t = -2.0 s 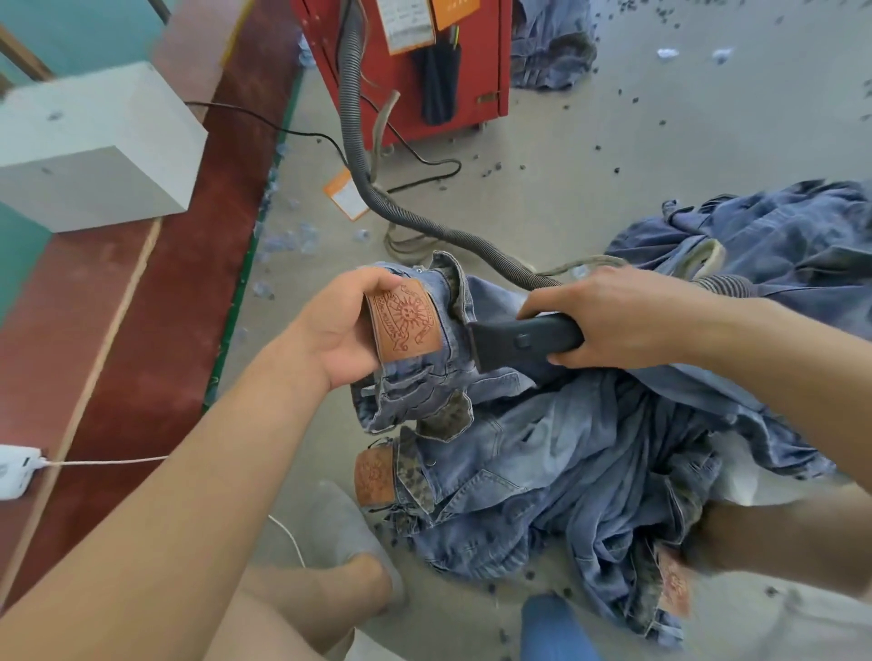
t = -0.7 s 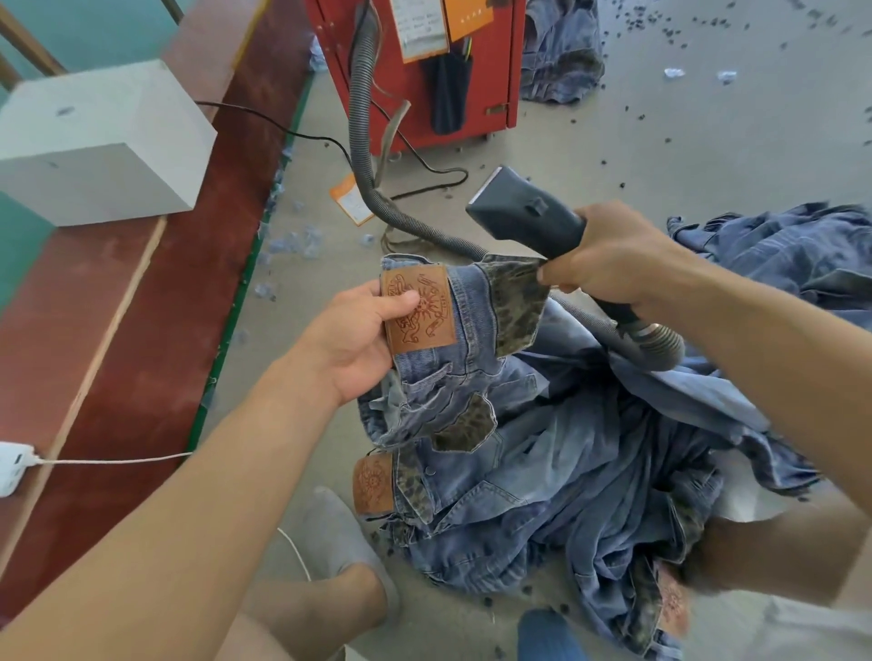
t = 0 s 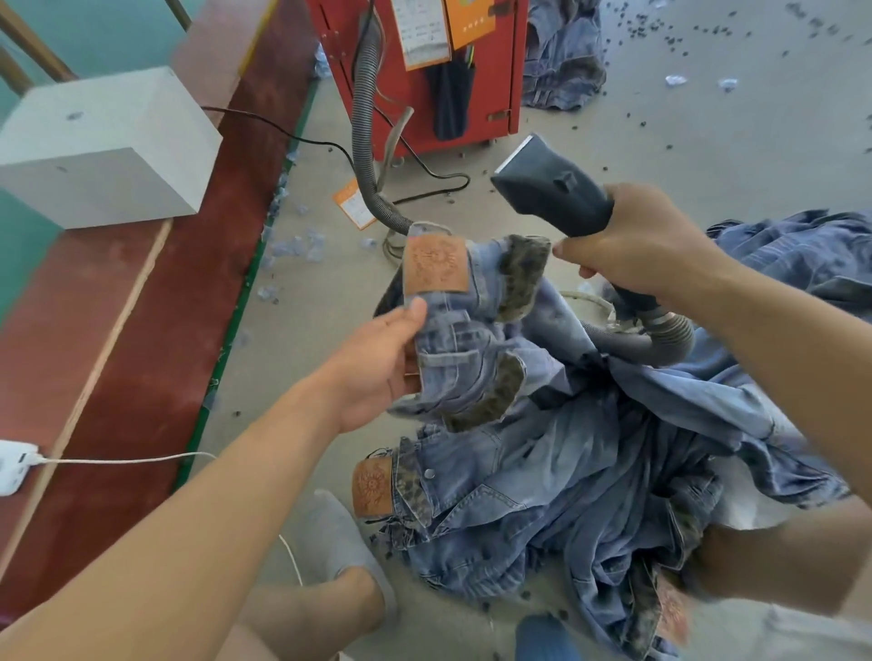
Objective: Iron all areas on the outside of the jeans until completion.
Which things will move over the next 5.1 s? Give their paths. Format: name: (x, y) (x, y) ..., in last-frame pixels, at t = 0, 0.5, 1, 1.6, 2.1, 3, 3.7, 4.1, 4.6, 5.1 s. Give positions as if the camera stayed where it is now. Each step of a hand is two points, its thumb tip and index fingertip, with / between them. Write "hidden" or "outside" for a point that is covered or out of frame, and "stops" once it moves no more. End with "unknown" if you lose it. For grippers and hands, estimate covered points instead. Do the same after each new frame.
black handheld steam iron with hose: (561, 194) (505, 250) (574, 186) (658, 180) (652, 147) (575, 207) (574, 220) (555, 268) (575, 230) (579, 244)
blue jeans with leather patch: (470, 334) (489, 379) (503, 349) (539, 326) (541, 310) (549, 342) (540, 323) (533, 338) (518, 328) (473, 356)
left hand: (421, 304)/(454, 316) (411, 273)/(488, 309) (389, 324)/(379, 334) (456, 318)/(488, 317) (441, 269)/(506, 277) (449, 282)/(500, 276) (468, 345)/(462, 275) (443, 336)/(456, 297) (446, 297)/(444, 299) (457, 433)/(461, 408)
right hand: (570, 247)/(576, 229) (499, 299)/(528, 288) (555, 246)/(569, 254) (628, 246)/(646, 248) (630, 180)/(654, 157) (564, 242)/(589, 227) (568, 252)/(589, 237) (554, 300)/(568, 281) (568, 266)/(587, 249) (575, 278)/(592, 255)

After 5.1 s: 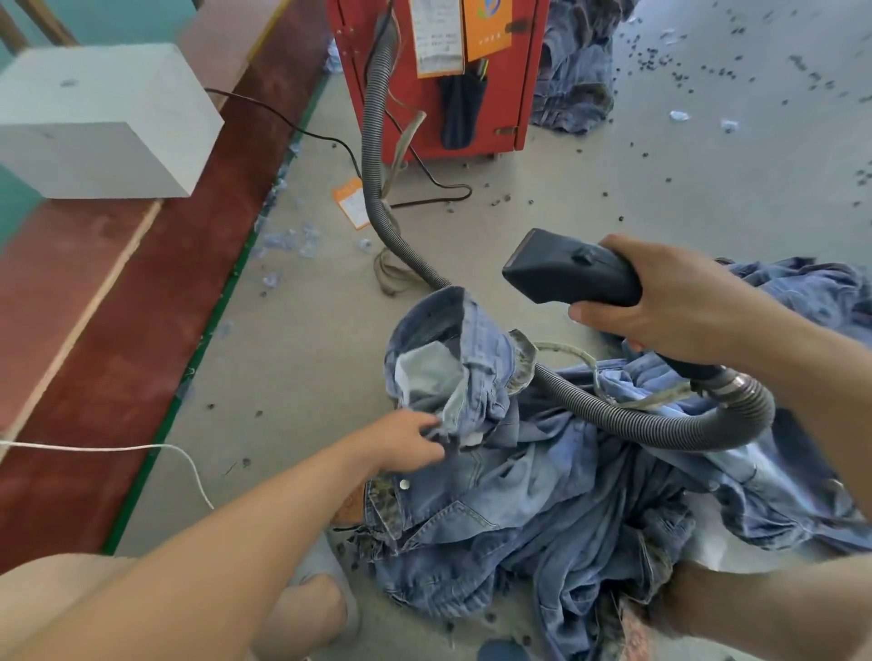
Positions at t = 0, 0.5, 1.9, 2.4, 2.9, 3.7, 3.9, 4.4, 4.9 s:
black handheld steam iron with hose: (579, 273) (559, 291) (508, 314) (618, 274) (632, 271) (584, 327) (579, 300) (625, 259) (633, 256)
blue jeans with leather patch: (461, 371) (467, 359) (440, 399) (514, 412) (527, 405) (525, 443) (531, 445) (525, 466) (495, 429)
left hand: (437, 449)/(443, 422) (462, 349)/(470, 348) (515, 408)/(520, 420) (465, 341)/(476, 354) (484, 322)/(508, 333) (491, 337)/(511, 336) (496, 369)/(529, 357) (498, 376)/(536, 343) (481, 335)/(501, 315)
right hand: (571, 306)/(591, 285) (519, 317)/(549, 344) (493, 366)/(525, 347) (596, 331)/(619, 331) (604, 319)/(629, 327) (594, 359)/(575, 309) (579, 335)/(575, 298) (615, 295)/(629, 278) (620, 294)/(634, 272)

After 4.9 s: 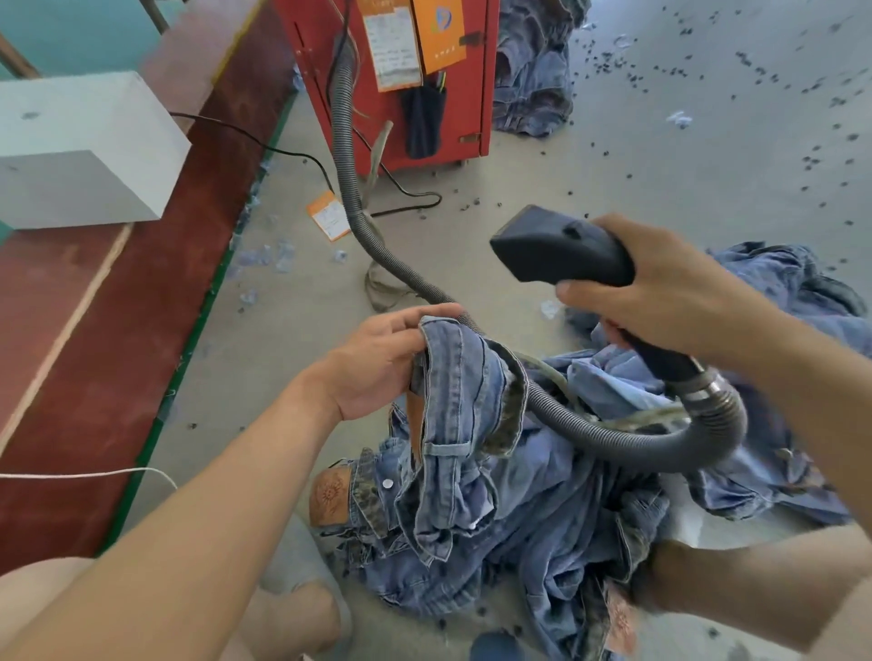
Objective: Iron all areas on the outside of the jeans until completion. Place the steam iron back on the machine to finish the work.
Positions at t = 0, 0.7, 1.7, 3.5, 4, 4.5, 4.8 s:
black handheld steam iron with hose: (568, 249) (548, 264) (512, 311) (451, 115) (482, 274) (477, 270) (465, 240)
blue jeans with leather patch: (461, 423) (441, 377) (444, 378) hidden (665, 399) stops
left hand: (441, 333)/(460, 314) (379, 285)/(405, 274) (385, 286)/(412, 278) unknown
right hand: (561, 286)/(571, 264) (538, 293)/(552, 286) (516, 340)/(522, 328) (471, 135)/(466, 94) (497, 295)/(490, 267) (501, 309)/(492, 262) (501, 297)/(485, 223)

